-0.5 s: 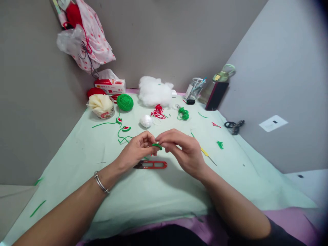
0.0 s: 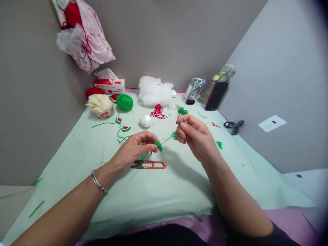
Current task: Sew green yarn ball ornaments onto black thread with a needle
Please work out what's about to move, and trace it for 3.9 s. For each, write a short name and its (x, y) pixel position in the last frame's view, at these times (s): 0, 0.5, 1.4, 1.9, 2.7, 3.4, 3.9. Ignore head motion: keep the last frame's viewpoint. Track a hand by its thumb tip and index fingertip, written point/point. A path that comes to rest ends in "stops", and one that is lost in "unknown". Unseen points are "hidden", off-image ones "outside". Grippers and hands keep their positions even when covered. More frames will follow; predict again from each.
small green crocheted ball ornament: (158, 146) (156, 142) (157, 143) (156, 143) (153, 141) (153, 141) (155, 143)
silver yarn needle: (183, 122) (161, 139) (161, 138) (164, 137) (160, 139) stops
left hand: (159, 146)/(158, 143) (155, 140)/(157, 138) (157, 140)/(156, 139) (158, 143)/(155, 142) (154, 138)/(155, 138) (153, 138)/(155, 138) (155, 140)/(157, 140)
right hand: (180, 121)/(179, 124) (169, 136)/(164, 139) (165, 138)/(160, 136) (164, 141)/(162, 147) (167, 137)/(163, 139) (167, 138)/(163, 141) (165, 139)/(160, 143)

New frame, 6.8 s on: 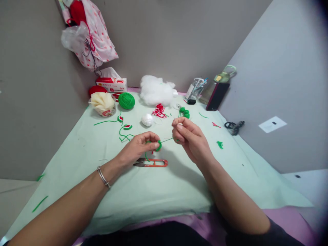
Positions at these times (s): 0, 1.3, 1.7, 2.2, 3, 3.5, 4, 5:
small green crocheted ball ornament: (158, 146) (154, 141) (157, 142) (155, 146) (154, 138) (153, 138) (155, 140) (156, 147)
silver yarn needle: (179, 124) (161, 138) (162, 136) (163, 136) (164, 134) (161, 137) (162, 137) (169, 132)
left hand: (161, 144)/(159, 142) (157, 138)/(159, 139) (160, 139)/(158, 139) (161, 141)/(157, 142) (158, 135)/(157, 135) (157, 135)/(156, 136) (160, 137)/(157, 138) (162, 144)/(157, 145)
right hand: (178, 124)/(175, 127) (168, 137)/(163, 140) (165, 137)/(160, 136) (164, 142)/(157, 143) (170, 133)/(167, 135) (168, 135)/(164, 139) (163, 138)/(160, 137) (165, 131)/(166, 136)

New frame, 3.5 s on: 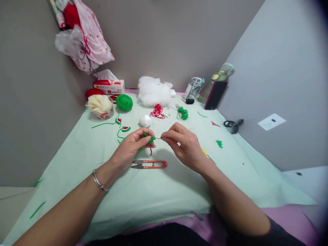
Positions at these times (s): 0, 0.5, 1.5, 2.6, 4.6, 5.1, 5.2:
small green crocheted ball ornament: (151, 139) (153, 142) (154, 148) (139, 132) (140, 139) stops
silver yarn needle: (158, 138) (159, 138) (166, 132) hidden (157, 129) stops
orange thread snips: (150, 165) (150, 165) (150, 165) (146, 160) (156, 172) stops
left hand: (154, 137)/(153, 137) (157, 139)/(154, 139) (159, 145)/(155, 147) (144, 129)/(141, 127) (130, 121)/(126, 117) (134, 124)/(130, 120) (134, 124)/(131, 120)
right hand: (165, 136)/(161, 140) (160, 139)/(157, 139) (161, 132)/(163, 137) (152, 157)/(148, 161) unknown

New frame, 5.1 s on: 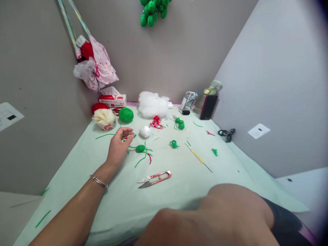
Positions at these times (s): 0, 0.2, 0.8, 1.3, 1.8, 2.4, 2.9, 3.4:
small green crocheted ball ornament: (140, 148) (140, 148) (140, 148) (143, 139) stops
black thread spool: (186, 112) (186, 112) (186, 112) (185, 112) (158, 158) (142, 143) (140, 142) (147, 147)
left hand: (135, 135)/(132, 131) (135, 135)/(133, 132) (141, 137)/(141, 138) (147, 148)/(149, 145) (147, 150)/(148, 152) (146, 138)/(147, 139) (142, 135)/(144, 138) (150, 144)/(150, 141)

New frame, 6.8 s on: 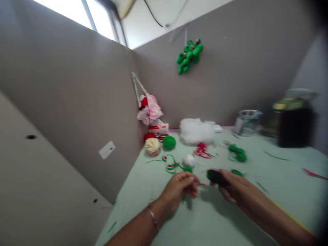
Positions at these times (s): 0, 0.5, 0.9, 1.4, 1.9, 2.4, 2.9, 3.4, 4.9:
black thread spool: hidden (214, 184) (217, 179) (224, 172) (257, 154) (289, 148) (227, 181) (274, 167) (241, 217)
left hand: (198, 178)/(200, 182) (205, 188)/(203, 190) (198, 179)/(197, 179) (181, 165)/(179, 170) (160, 152)/(158, 154) (166, 161)/(162, 164) (217, 201)/(220, 204) (150, 149)/(152, 156) (201, 189)/(199, 173)

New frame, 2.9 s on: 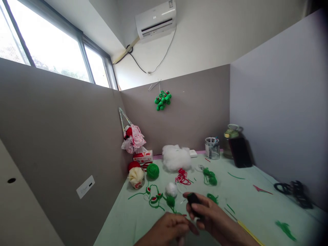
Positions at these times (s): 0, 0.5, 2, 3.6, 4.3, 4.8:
black thread spool: (195, 204) (225, 186) (205, 237) (219, 203) (218, 206) (211, 211)
left hand: (190, 228)/(196, 231) (132, 180)/(134, 188) (177, 217)/(176, 201) unknown
right hand: (191, 204)/(185, 196) (214, 176)/(214, 172) (196, 229)/(184, 221) (213, 187)/(205, 185) (210, 189)/(203, 188) (202, 196)/(194, 197)

